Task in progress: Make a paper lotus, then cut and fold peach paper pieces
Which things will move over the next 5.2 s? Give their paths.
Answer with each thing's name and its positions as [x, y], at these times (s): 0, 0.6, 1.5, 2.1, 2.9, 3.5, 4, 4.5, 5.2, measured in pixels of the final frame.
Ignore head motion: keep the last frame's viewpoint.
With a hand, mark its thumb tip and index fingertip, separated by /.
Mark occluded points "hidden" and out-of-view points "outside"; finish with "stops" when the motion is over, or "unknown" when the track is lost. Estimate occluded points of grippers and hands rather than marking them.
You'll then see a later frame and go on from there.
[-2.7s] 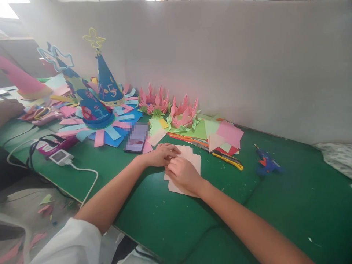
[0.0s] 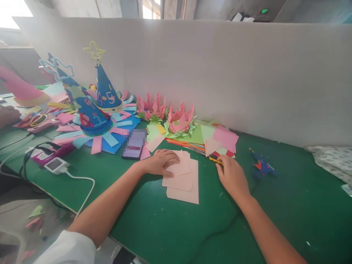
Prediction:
yellow utility knife: [223, 164] [205, 167] [213, 173] [212, 173] [208, 177] [206, 178] [204, 180] [201, 180] [199, 180]
left hand: [172, 177]/[180, 165] [173, 176]/[177, 165] [174, 164]/[184, 167] [174, 164]/[184, 167] [173, 164]/[184, 168] [173, 163]/[183, 167] [173, 163]/[183, 167] [173, 163]/[183, 168] [169, 183]/[176, 170]
right hand: [219, 163]/[216, 160] [209, 168]/[200, 161] [204, 172]/[194, 167] [205, 173]/[195, 170] [204, 176]/[193, 173] [203, 178]/[191, 175] [201, 179]/[189, 176] [198, 179]/[187, 177] [198, 180]/[187, 177]

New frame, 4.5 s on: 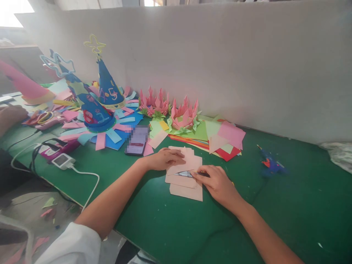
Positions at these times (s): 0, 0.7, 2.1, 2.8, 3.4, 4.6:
yellow utility knife: [206, 178] [204, 178] [200, 181] [239, 174] stops
small peach paper piece: [181, 163] [181, 163] [181, 164] [184, 158] [183, 154] [219, 144]
small peach paper piece: hidden hidden hidden [178, 157] [172, 147] [158, 142]
left hand: [176, 160]/[187, 165] [173, 180]/[179, 167] [171, 167]/[180, 167] [177, 173]/[186, 163] [171, 150]/[174, 151] [174, 146]/[177, 144]
right hand: [202, 177]/[191, 174] [202, 177]/[190, 174] [204, 181]/[192, 178] [202, 164]/[188, 154] [195, 167]/[184, 154] [219, 149]/[215, 141]

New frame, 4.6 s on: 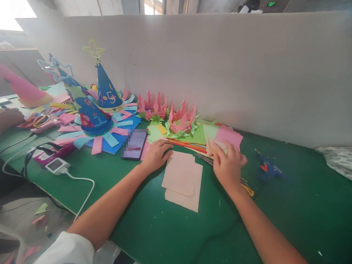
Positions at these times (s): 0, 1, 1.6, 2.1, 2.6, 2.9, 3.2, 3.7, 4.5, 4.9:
peach paper sheet: [180, 174] [183, 172] [186, 173] [183, 168] [183, 167] [187, 175] [189, 173] [189, 172] [191, 175] [192, 177]
left hand: [172, 151]/[175, 148] [179, 160]/[180, 148] [181, 152]/[177, 152] [177, 148]/[175, 152] [183, 155]/[174, 150] [187, 161]/[180, 152] [187, 163]/[180, 156] [186, 163]/[178, 159] [189, 169]/[181, 163] [189, 170]/[184, 163]
right hand: [217, 153]/[213, 145] [193, 164]/[189, 155] [196, 164]/[190, 159] [192, 170]/[182, 166] [199, 162]/[190, 157] [186, 171]/[186, 177] [187, 167]/[189, 172] [188, 167]/[189, 170] [188, 165]/[187, 168] [188, 163]/[190, 168]

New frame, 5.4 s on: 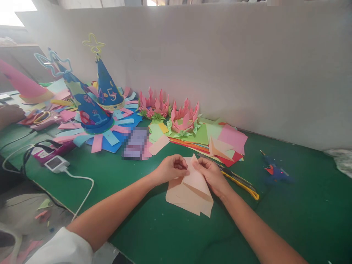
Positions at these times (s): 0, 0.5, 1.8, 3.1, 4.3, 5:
peach paper sheet: [196, 178] [197, 178] [195, 180] [195, 190] [182, 173] [183, 172]
left hand: [193, 174]/[184, 167] [193, 175]/[185, 168] [189, 174]/[192, 171] [184, 180]/[198, 175] [174, 164]/[183, 158] [175, 165]/[180, 158]
right hand: [194, 162]/[197, 168] [193, 162]/[197, 168] [192, 162]/[195, 168] [196, 161]/[196, 164] [184, 175]/[180, 172] [184, 176]/[178, 173]

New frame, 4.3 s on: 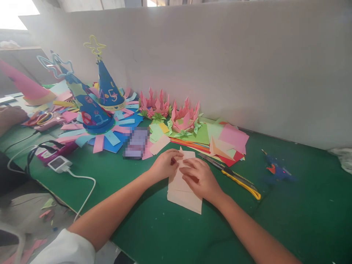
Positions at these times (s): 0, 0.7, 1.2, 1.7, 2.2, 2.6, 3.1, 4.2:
left hand: [175, 163]/[184, 157] [175, 165]/[181, 158] [176, 165]/[181, 163] [178, 167]/[180, 161] [177, 167]/[178, 164] [177, 168]/[181, 161] [179, 167]/[189, 164] [179, 163]/[183, 167]
right hand: [185, 174]/[180, 172] [185, 176]/[178, 172] [185, 176]/[178, 173] [185, 164]/[182, 166] [196, 180]/[193, 177] [206, 174]/[208, 178] [196, 177]/[202, 175] [197, 184]/[187, 179]

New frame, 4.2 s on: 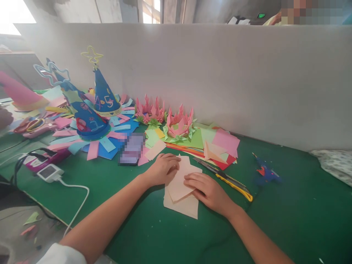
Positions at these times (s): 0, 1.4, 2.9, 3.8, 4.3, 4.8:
peach paper sheet: [182, 180] [180, 178] [178, 172] stops
left hand: [174, 168]/[178, 172] [179, 178]/[178, 170] [176, 175]/[180, 173] stops
right hand: [193, 189]/[183, 184] [190, 178]/[190, 180] [187, 169]/[190, 173] [187, 171]/[192, 172] [189, 174]/[193, 176] [184, 177]/[189, 183]

